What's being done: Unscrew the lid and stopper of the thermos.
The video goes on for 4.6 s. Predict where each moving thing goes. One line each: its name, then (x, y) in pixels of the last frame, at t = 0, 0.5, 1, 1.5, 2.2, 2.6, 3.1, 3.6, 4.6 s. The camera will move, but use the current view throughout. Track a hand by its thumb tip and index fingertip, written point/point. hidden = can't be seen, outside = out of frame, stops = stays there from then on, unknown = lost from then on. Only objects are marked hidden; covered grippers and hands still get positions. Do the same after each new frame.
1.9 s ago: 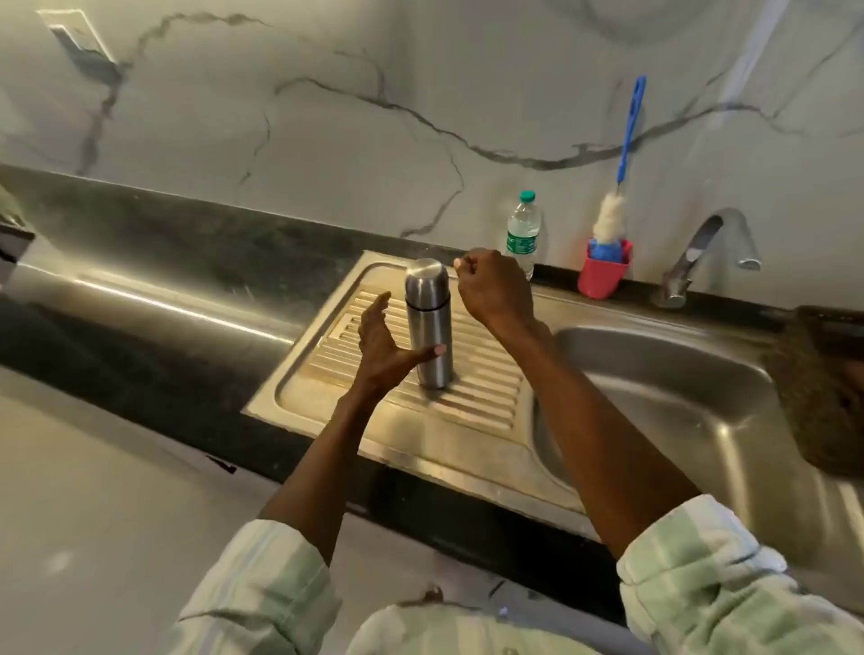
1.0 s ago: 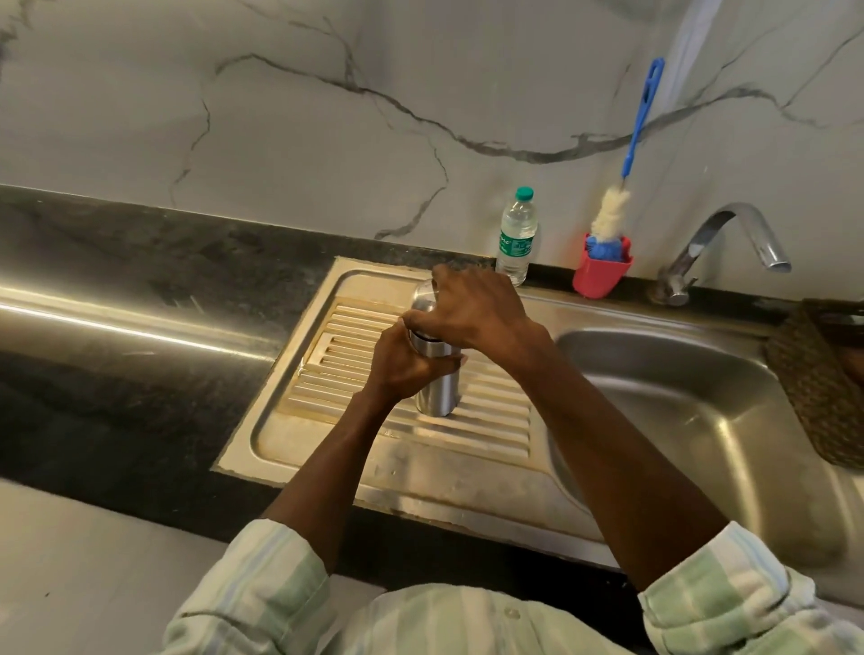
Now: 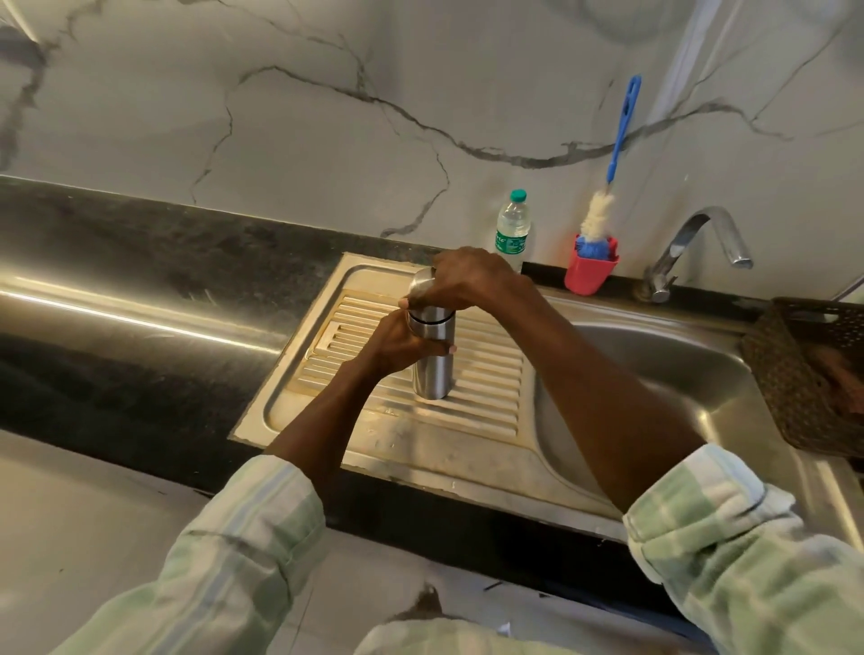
steel thermos lid: (428, 293) (431, 300) (427, 297) (427, 297) (427, 299) (425, 297) (424, 294) (425, 297) (460, 430)
left hand: (454, 349)/(444, 305) (453, 354)/(439, 313) (453, 353)/(440, 311) (453, 351)/(440, 306) (454, 353)/(441, 305) (455, 352)/(444, 309) (452, 352)/(441, 305) (454, 355)/(444, 312) (452, 355)/(440, 324)
right hand: (404, 301)/(439, 280) (441, 295)/(407, 294) (408, 303)/(429, 279) (409, 304)/(403, 271) (403, 303)/(400, 263) (422, 308)/(405, 274) (389, 307)/(430, 267) (431, 313)/(407, 275) (459, 417)/(467, 404)

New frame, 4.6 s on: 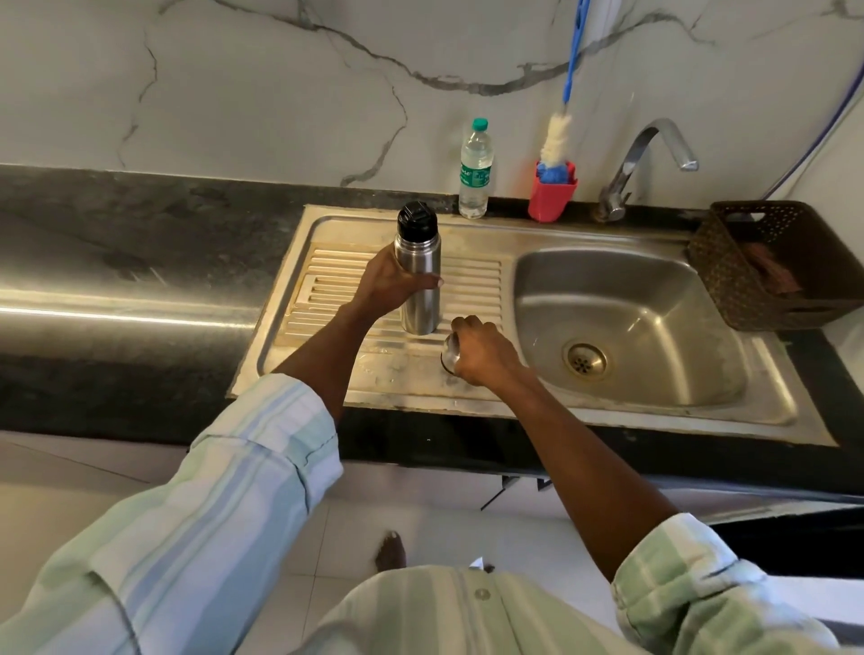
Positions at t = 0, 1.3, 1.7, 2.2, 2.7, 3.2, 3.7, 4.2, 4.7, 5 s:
right hand: (454, 340)/(458, 330) (379, 219)/(422, 211) (386, 222)/(425, 212) (372, 209)/(430, 210) (389, 212)/(418, 219) (389, 252)/(395, 206) (417, 230)/(392, 226) (402, 233)/(408, 212) (379, 222)/(419, 204) (411, 225)/(393, 217)

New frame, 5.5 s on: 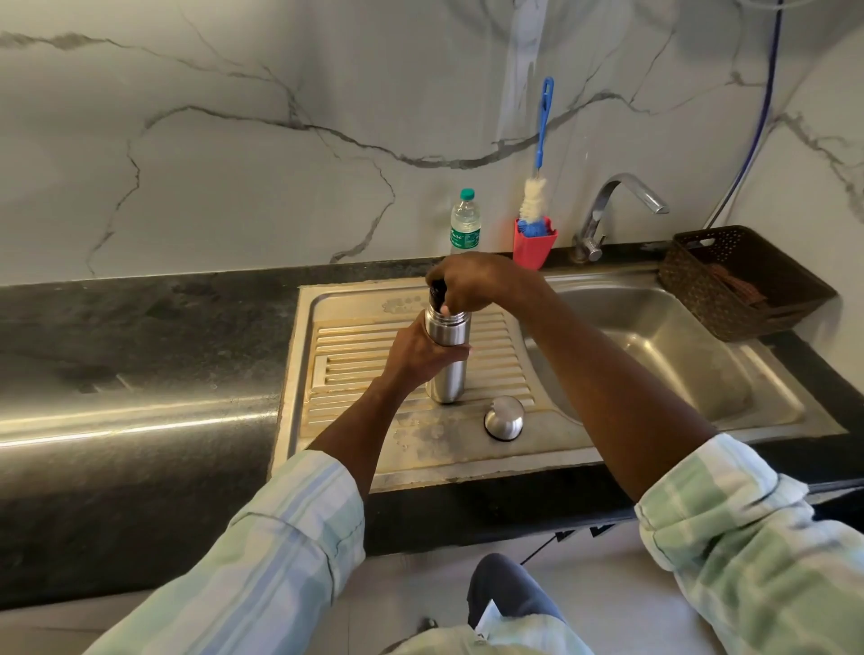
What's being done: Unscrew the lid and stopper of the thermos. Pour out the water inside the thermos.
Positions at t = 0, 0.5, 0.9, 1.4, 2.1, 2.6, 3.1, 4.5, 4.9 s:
black thermos stopper: (441, 292) (443, 294) (442, 295) (443, 298) (440, 299) (440, 290) (440, 289) (448, 430) (451, 431)
right hand: (444, 303)/(435, 288) (414, 299)/(452, 284) (445, 308)/(420, 296) (453, 299)/(425, 298) (450, 299)/(427, 303) (421, 309)/(447, 286) (418, 314)/(427, 256) (455, 449)/(441, 399) (453, 440)/(442, 402)

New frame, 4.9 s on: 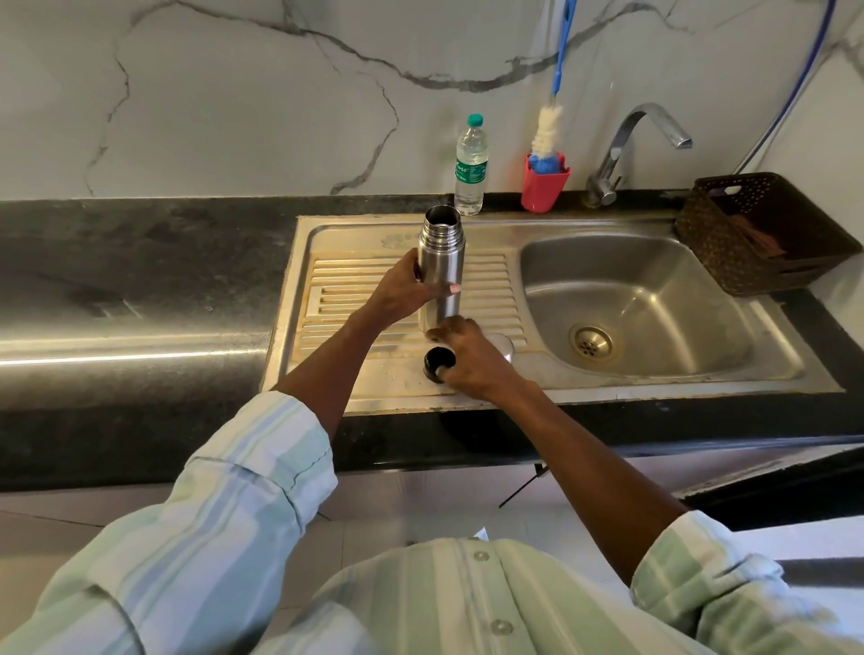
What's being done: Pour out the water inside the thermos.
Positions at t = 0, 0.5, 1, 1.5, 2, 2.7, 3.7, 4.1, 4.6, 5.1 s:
steel thermos body: (440, 273) (455, 274) (613, 244) (666, 275) (653, 294) (654, 314) (663, 310) stops
left hand: (465, 289)/(438, 256) (481, 283)/(448, 251) (640, 242)/(606, 227) (697, 263)/(666, 261) (563, 308)/(555, 285) (556, 311)/(555, 314) (559, 318)/(556, 318) stops
right hand: (439, 370)/(431, 334) (526, 292)/(512, 290) (629, 290)/(628, 262) (654, 286)/(655, 270) (637, 311)/(646, 281) (638, 325)/(640, 298) (650, 318)/(645, 292) (651, 319)/(646, 288) (652, 317)/(646, 290) (647, 316)/(645, 296)

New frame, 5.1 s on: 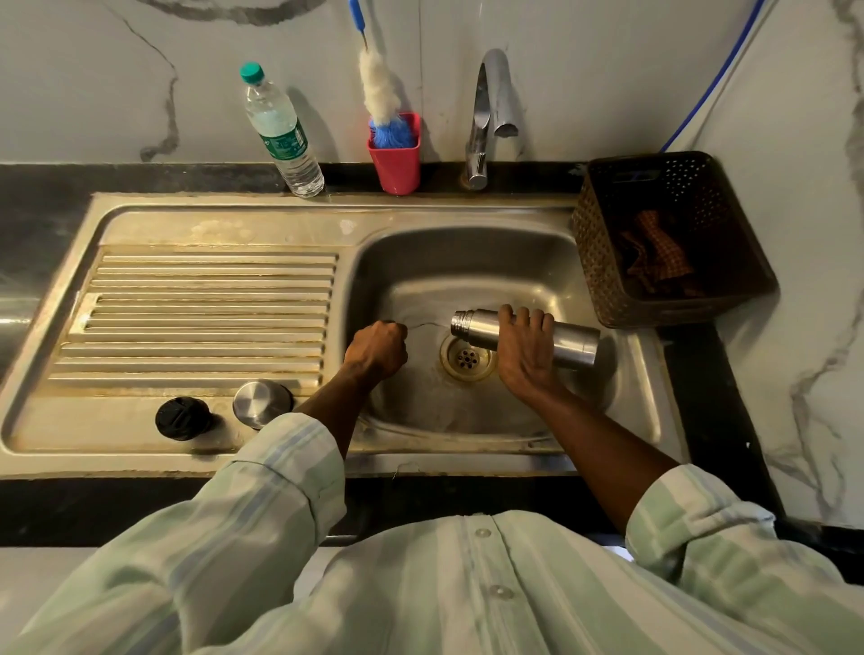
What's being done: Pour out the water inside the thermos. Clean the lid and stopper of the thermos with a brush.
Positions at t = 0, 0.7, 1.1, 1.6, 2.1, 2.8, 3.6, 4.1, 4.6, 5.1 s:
steel thermos body: (525, 336) (519, 333) (523, 333) (455, 304) (287, 250) (215, 211) (163, 231) (130, 244) stops
left hand: (397, 341)/(401, 341) (395, 341)/(400, 342) (398, 339)/(403, 337) (366, 295)/(372, 286) (220, 291)/(234, 285) (131, 318)/(148, 305) (122, 320)/(137, 305) (125, 316)/(141, 320) (345, 219)/(324, 186) (415, 166)/(363, 151)
right hand: (505, 343)/(508, 316) (491, 356)/(495, 318) (494, 353)/(498, 316) (447, 337)/(467, 286) (259, 283)/(303, 223) (211, 256)/(175, 225) unknown

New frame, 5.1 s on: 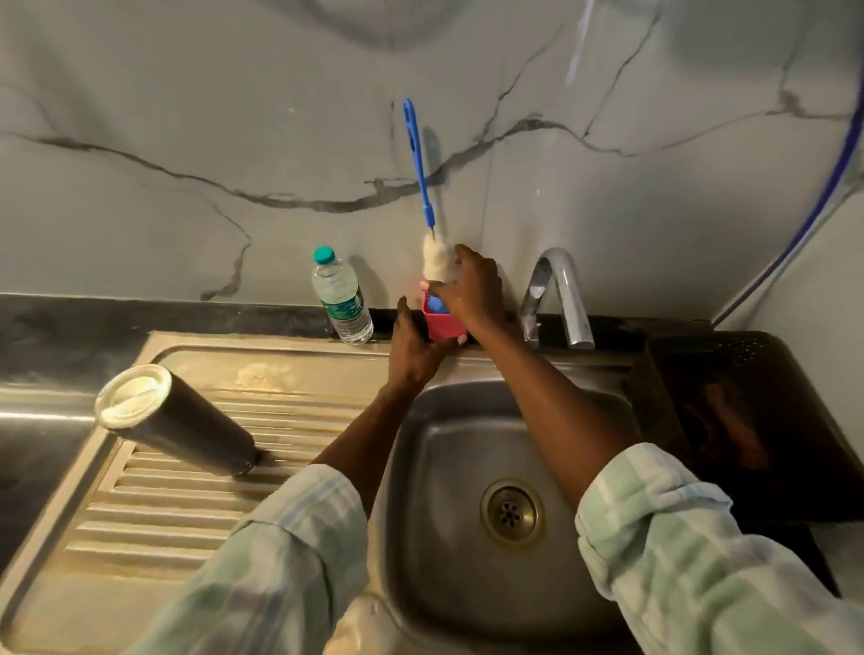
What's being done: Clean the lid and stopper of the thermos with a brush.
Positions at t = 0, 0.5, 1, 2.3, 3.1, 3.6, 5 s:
steel thermos lid: (292, 609) (292, 609) (292, 609) (292, 609) (302, 598) (388, 552) (394, 479)
blue and white bottle brush: (432, 232) (458, 193) (490, 193) outside outside (440, 646) (440, 562)
left hand: (471, 336)/(416, 310) (474, 326)/(433, 306) (427, 364)/(406, 329) (156, 600)/(156, 595) (311, 631)/(283, 569) (381, 537)/(401, 527) (388, 448)/(403, 453)
right hand: (422, 280)/(450, 257) (437, 239)/(451, 230) (457, 237)/(474, 239) outside/(245, 618) (321, 632)/(340, 597) (429, 616)/(444, 545) (430, 525)/(440, 475)

